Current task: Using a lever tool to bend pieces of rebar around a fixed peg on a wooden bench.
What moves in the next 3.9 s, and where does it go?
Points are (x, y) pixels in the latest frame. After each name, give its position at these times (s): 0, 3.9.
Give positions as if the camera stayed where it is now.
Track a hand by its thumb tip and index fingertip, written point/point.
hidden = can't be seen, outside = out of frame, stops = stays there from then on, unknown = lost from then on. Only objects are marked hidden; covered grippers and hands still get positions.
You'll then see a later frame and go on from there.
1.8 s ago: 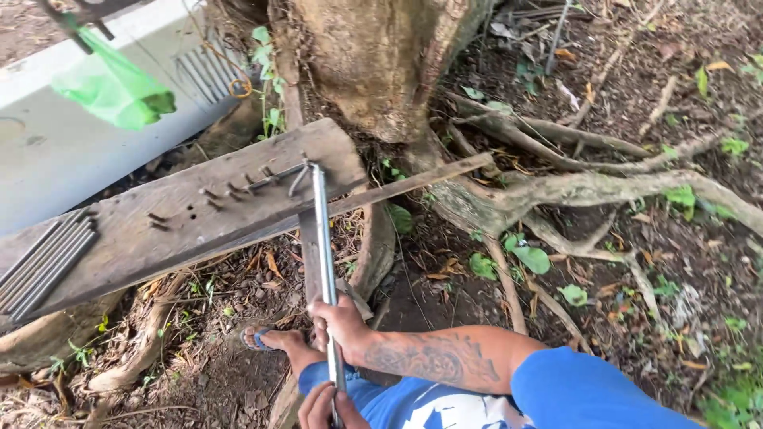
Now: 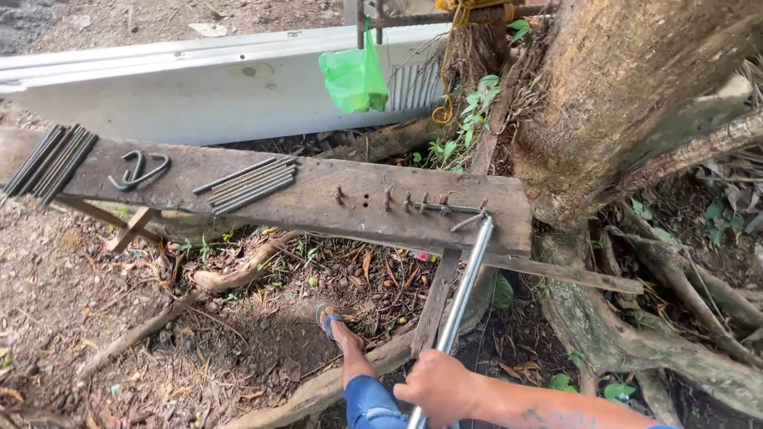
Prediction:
shiny metal pipe lever: (451, 324) (443, 302)
right hand: (431, 414)/(417, 398) (376, 369)/(379, 365)

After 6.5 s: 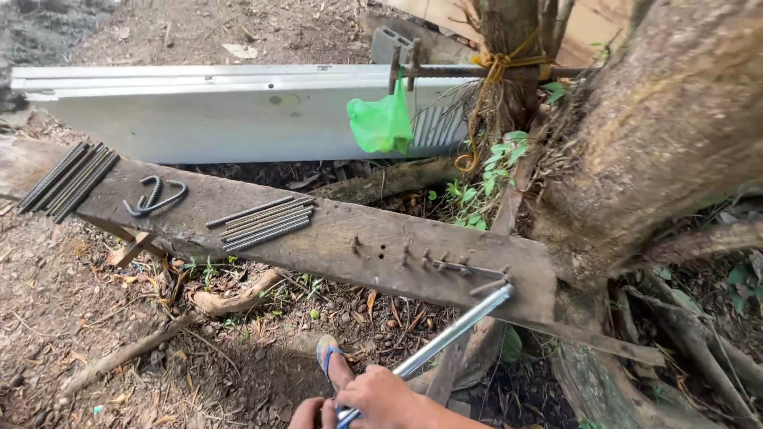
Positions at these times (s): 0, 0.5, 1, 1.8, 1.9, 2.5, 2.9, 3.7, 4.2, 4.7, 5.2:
shiny metal pipe lever: (423, 355) (447, 369) (471, 373) (402, 384) (402, 384) (429, 382) (444, 363) (448, 362) (446, 362) (444, 354) (453, 353)
short bent rebar piece: (479, 272) (479, 272) (479, 272) (503, 258) (500, 256) (492, 250) stops
left hand: (326, 400)/(322, 400) outside outside outside outside outside outside outside outside outside outside
right hand: (354, 424)/(349, 406) outside outside (536, 261)/(532, 255) (530, 256)/(527, 250) (512, 250)/(509, 243) (512, 252)/(511, 245) (507, 250)/(507, 244) (510, 249)/(504, 244) (501, 247)/(502, 242) (502, 245)/(503, 240)

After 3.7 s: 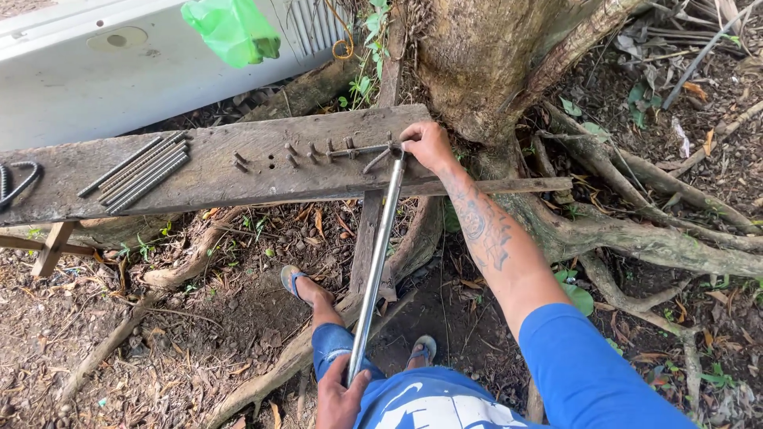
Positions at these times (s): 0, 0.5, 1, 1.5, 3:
shiny metal pipe lever: (376, 272) (374, 273) (370, 266) (370, 262) (350, 259)
short bent rebar piece: (372, 149) (367, 149) (366, 146) (362, 148) (343, 189)
left hand: (368, 373)/(360, 361) (363, 375)/(356, 361) (355, 372)/(348, 356) (357, 365)/(347, 349) (317, 351)/(309, 327)

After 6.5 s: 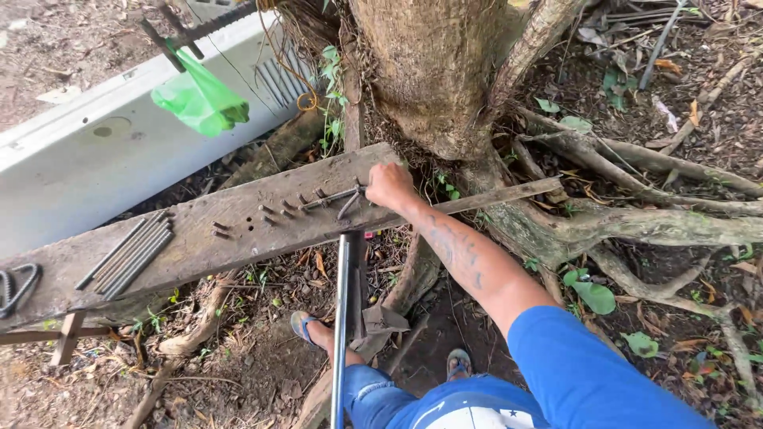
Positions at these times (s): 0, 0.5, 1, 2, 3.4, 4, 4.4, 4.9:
shiny metal pipe lever: hidden (350, 369) (363, 351) (386, 237) (494, 171) (477, 172) (479, 174) (471, 176)
short bent rebar piece: (340, 197) (393, 164) (372, 178) (352, 180) (346, 186) stops
right hand: (380, 188)/(378, 192) (419, 148)/(423, 145) (330, 187)/(334, 186) (376, 288)/(365, 280) (480, 180)/(476, 168) (467, 181)/(461, 167) (471, 185)/(464, 169) (540, 182)/(548, 181)

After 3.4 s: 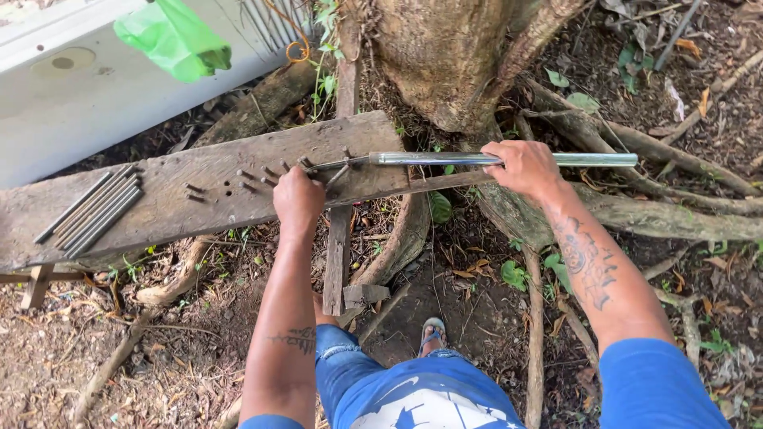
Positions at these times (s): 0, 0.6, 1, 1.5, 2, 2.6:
shiny metal pipe lever: (503, 160) (483, 159) (485, 161) (475, 160) (479, 163) (473, 170)
left hand: (309, 181)/(305, 183) (308, 177)/(305, 179) (312, 174)/(305, 178) (363, 204)/(361, 198) (369, 261)/(349, 237) (358, 266)/(340, 237)
right hand: (486, 169)/(483, 154) (471, 168)/(466, 152) (475, 173)/(469, 154) (552, 174)/(560, 174) (567, 174)/(572, 176) (565, 183)/(569, 189)

